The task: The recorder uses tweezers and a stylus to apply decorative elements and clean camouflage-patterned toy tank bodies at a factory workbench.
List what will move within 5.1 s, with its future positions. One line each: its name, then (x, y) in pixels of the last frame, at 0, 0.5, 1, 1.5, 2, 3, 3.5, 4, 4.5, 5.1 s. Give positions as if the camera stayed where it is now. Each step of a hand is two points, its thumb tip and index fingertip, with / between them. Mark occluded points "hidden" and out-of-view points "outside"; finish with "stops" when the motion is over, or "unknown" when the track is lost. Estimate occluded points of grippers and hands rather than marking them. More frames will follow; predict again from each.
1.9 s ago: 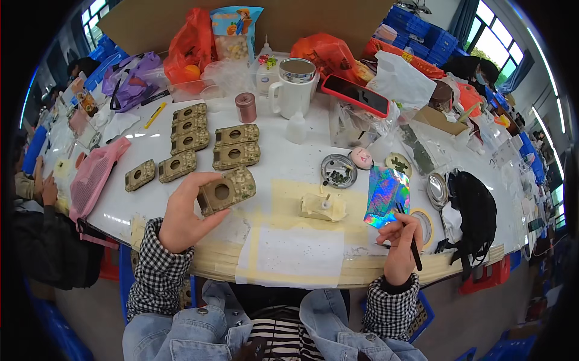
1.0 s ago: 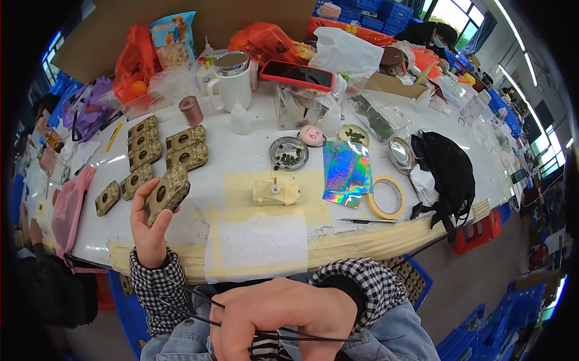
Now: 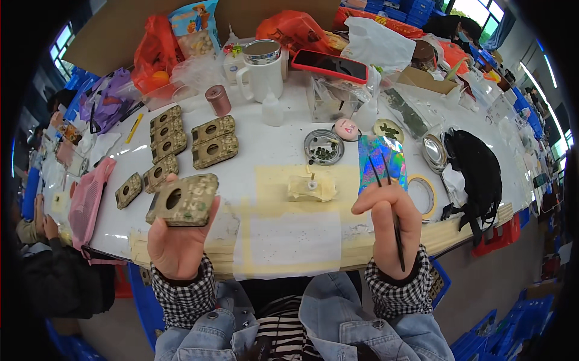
camouflage toy tank body: (184, 200) (245, 201) (245, 200) (255, 203) (262, 209) (261, 209) (259, 207) (239, 200) (232, 198) (170, 192)
black tweezers: (393, 209) (342, 186) (340, 188) (351, 200) (313, 206) (312, 203) (348, 193) (350, 196) (320, 244) (316, 243)
thin needle stylus with yellowish handle: hidden hidden (318, 177) (326, 194) (292, 202) (292, 200) (330, 184) stops
left hand: (154, 220)/(172, 174) (215, 194)/(243, 182) (215, 193)/(244, 183) (226, 196)/(254, 185) (233, 198)/(255, 183) (234, 199)/(254, 184) (231, 198)/(249, 181) (207, 195)/(233, 179) (201, 194)/(228, 177) (141, 208)/(170, 168)
right hand: (369, 206)/(361, 204) (321, 179)/(323, 165) (318, 179)/(322, 173) (317, 196)/(316, 184) (286, 202)/(283, 196) (286, 200)/(284, 195) (324, 183)/(323, 178) (327, 184)/(334, 164) (297, 250)/(293, 244) (293, 247)/(289, 244)

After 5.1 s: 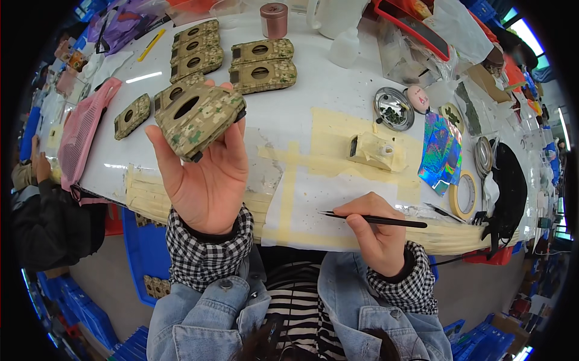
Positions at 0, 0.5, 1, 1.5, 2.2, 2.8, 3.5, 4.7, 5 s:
camouflage toy tank body: (199, 117) (262, 127) (264, 129) (277, 139) (295, 152) (296, 158) (297, 158) (302, 156) (303, 155)
black tweezers: (375, 219) (372, 221) (372, 221) (371, 221) (432, 202) (411, 190) hidden (421, 175) (409, 170)
left hand: (148, 138)/(204, 84) (217, 117)/(253, 101) (218, 117)/(255, 100) unknown
right hand: (346, 218)/(342, 212) (343, 220)/(340, 213) (342, 220)/(339, 213) (342, 219)/(339, 214) (393, 200)/(385, 183) (357, 193)/(349, 176) unknown

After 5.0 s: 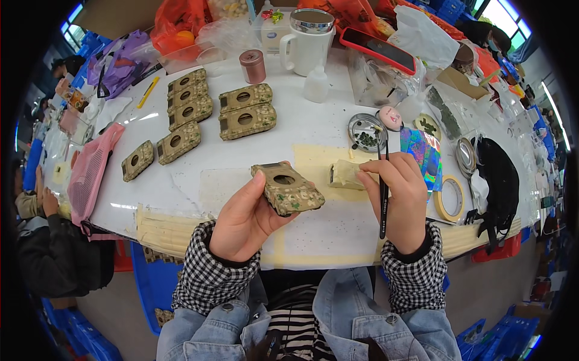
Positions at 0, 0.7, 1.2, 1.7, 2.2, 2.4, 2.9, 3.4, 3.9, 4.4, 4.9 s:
black tweezers: (384, 187) (365, 195) (364, 195) (418, 192) (410, 206) (401, 241) (389, 221) (389, 219) (390, 218) (390, 219) (408, 210)
thin needle stylus with yellowish handle: (362, 169) (330, 190) (329, 189) (390, 170) (369, 173) stops
left hand: (254, 171)/(291, 167) (266, 178)/(299, 173) unknown
right hand: (367, 176)/(374, 168) (336, 191)/(333, 184) (335, 190)/(332, 183) (392, 172)/(396, 169) (388, 193)/(403, 162) (385, 229)/(394, 205) (368, 223)/(368, 222) (366, 222)/(366, 221) (367, 221)/(367, 221) (368, 220)/(368, 221) (388, 209)/(388, 208)

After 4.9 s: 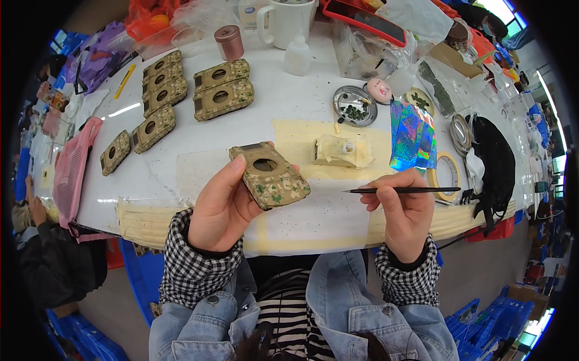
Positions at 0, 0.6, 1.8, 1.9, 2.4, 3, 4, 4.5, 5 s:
black tweezers: (403, 190) (370, 184) (362, 185) (362, 185) (362, 185) (362, 185) (366, 195) (360, 195) (355, 196)
right hand: (380, 188)/(380, 187) (324, 188)/(326, 178) (313, 189)/(316, 177) (312, 190)/(316, 178) (313, 192)/(316, 179) (312, 192)/(315, 179) (316, 204)/(323, 183) unknown

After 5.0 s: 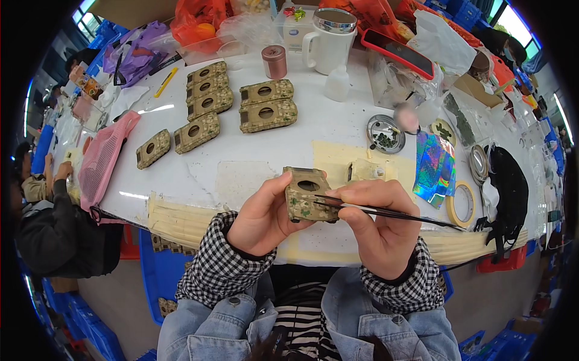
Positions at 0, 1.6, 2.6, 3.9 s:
black tweezers: (385, 212) hidden hidden (430, 203)

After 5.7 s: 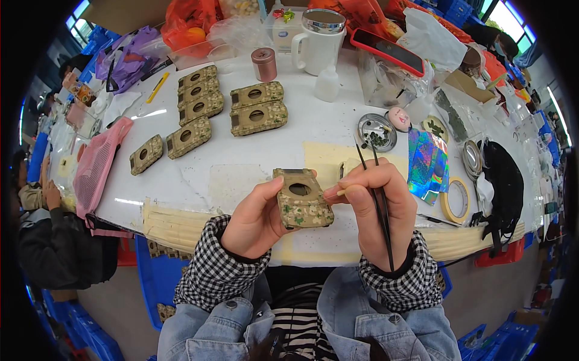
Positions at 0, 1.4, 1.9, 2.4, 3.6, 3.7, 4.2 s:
black tweezers: (380, 206) (415, 206) (411, 203) stops
thin needle stylus with yellowish handle: (341, 192) (377, 173) stops
right hand: (345, 187)/(347, 188) (397, 213)/(395, 208) (394, 208)/(393, 210) (394, 209)/(393, 210) (394, 209)/(394, 211) (394, 208)/(394, 210) (398, 205)/(396, 207)

